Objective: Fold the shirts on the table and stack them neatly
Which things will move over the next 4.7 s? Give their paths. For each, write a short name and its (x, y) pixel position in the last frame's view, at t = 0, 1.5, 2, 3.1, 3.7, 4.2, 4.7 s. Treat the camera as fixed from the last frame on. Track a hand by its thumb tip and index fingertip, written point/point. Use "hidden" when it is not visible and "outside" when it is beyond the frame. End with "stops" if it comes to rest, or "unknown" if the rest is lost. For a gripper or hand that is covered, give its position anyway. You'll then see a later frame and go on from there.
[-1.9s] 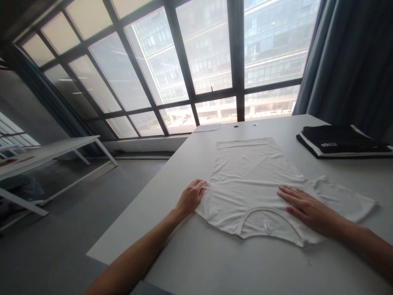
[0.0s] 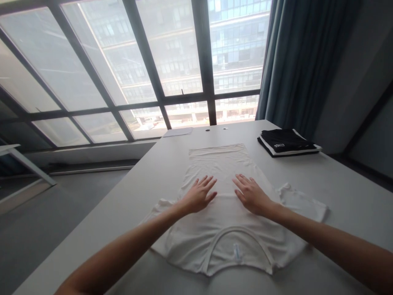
left hand: (217, 195)/(219, 181) (200, 163)/(202, 161) (211, 151)/(215, 150) (208, 147)/(212, 146) (209, 147)/(212, 146) (195, 150)/(198, 148) (198, 150)/(200, 148)
right hand: (236, 193)/(232, 183) (231, 154)/(226, 157) (230, 146)/(222, 148) (230, 142)/(223, 145) (227, 141)/(222, 144) (230, 141)/(223, 143) unknown

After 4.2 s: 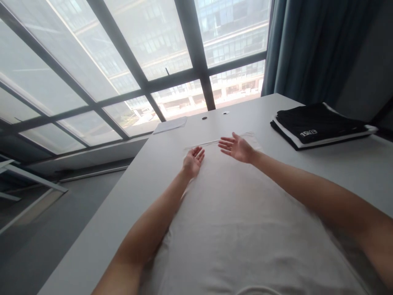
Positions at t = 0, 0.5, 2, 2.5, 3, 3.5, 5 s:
white T-shirt: (232, 202) (233, 200) (233, 201) (230, 194) (234, 197) stops
left hand: (189, 149)/(192, 146) (193, 150)/(194, 147) (198, 150)/(193, 146) (193, 145)/(190, 141) (198, 168)/(195, 158) (202, 190)/(198, 177) outside/(232, 255)

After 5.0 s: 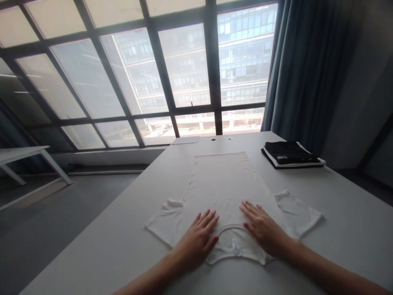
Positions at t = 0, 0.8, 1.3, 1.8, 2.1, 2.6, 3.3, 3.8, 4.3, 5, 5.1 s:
left hand: (217, 238)/(221, 217) (220, 239)/(225, 217) (219, 232)/(224, 215) (219, 230)/(225, 216) (219, 233)/(226, 220) (218, 231)/(225, 220) (217, 230)/(224, 217) (213, 222)/(217, 210) (217, 229)/(218, 210) (223, 248)/(230, 223) (223, 249)/(230, 223)
right hand: (244, 226)/(238, 209) (246, 227)/(240, 210) (251, 214)/(245, 198) (251, 217)/(246, 202) (256, 209)/(250, 192) (251, 223)/(243, 206) (251, 224)/(243, 209) (252, 218)/(244, 205) (251, 222)/(244, 207) (250, 231)/(238, 219) (250, 231)/(238, 219)

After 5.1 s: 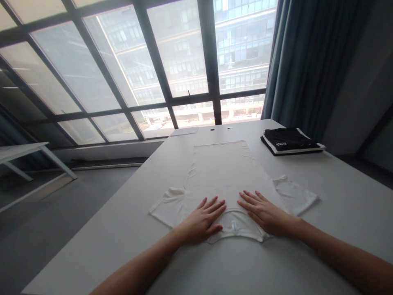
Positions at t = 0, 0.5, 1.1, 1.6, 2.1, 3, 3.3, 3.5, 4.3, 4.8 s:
left hand: (222, 229)/(228, 207) (223, 227)/(229, 205) (221, 221)/(229, 206) (220, 220)/(228, 205) (220, 219)/(227, 205) (222, 227)/(228, 207) (221, 221)/(227, 204) (220, 218)/(226, 202) (221, 223)/(227, 205) (221, 224)/(227, 206)

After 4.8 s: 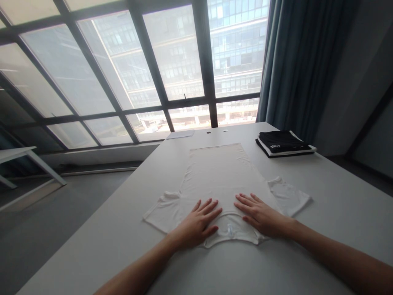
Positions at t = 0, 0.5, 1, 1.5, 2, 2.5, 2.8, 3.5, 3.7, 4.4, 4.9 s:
left hand: (217, 229)/(223, 210) (216, 227)/(222, 209) (215, 224)/(222, 209) (216, 224)/(223, 210) (247, 198)/(248, 193) (259, 186)/(258, 178) (258, 190)/(249, 174) (255, 189)/(262, 179) (282, 225)/(292, 216) (272, 208)/(275, 198) (259, 196)/(263, 190)
right hand: (243, 218)/(233, 205) (256, 190)/(251, 181) (288, 189)/(292, 186) (288, 183)/(292, 183) (277, 174)/(279, 172) (266, 175)/(263, 175) (267, 176)/(262, 174) (263, 178)/(260, 176) (263, 178)/(260, 176) (264, 178)/(261, 177) (266, 175)/(263, 176)

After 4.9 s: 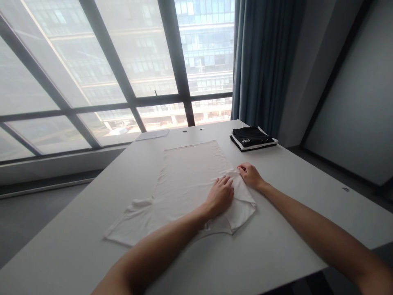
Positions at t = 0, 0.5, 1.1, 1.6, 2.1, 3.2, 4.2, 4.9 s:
left hand: (233, 190)/(236, 183) (235, 193)/(239, 190) (235, 192)/(239, 186) (234, 189)/(233, 181) (239, 186)/(235, 174) (258, 213)/(252, 210) (260, 220)/(255, 216) (267, 223)/(261, 205)
right hand: (239, 169)/(237, 170) (232, 170)/(231, 170) (231, 165)/(228, 164) (239, 165)/(234, 163) (239, 171)/(233, 167) (234, 177)/(230, 171) stops

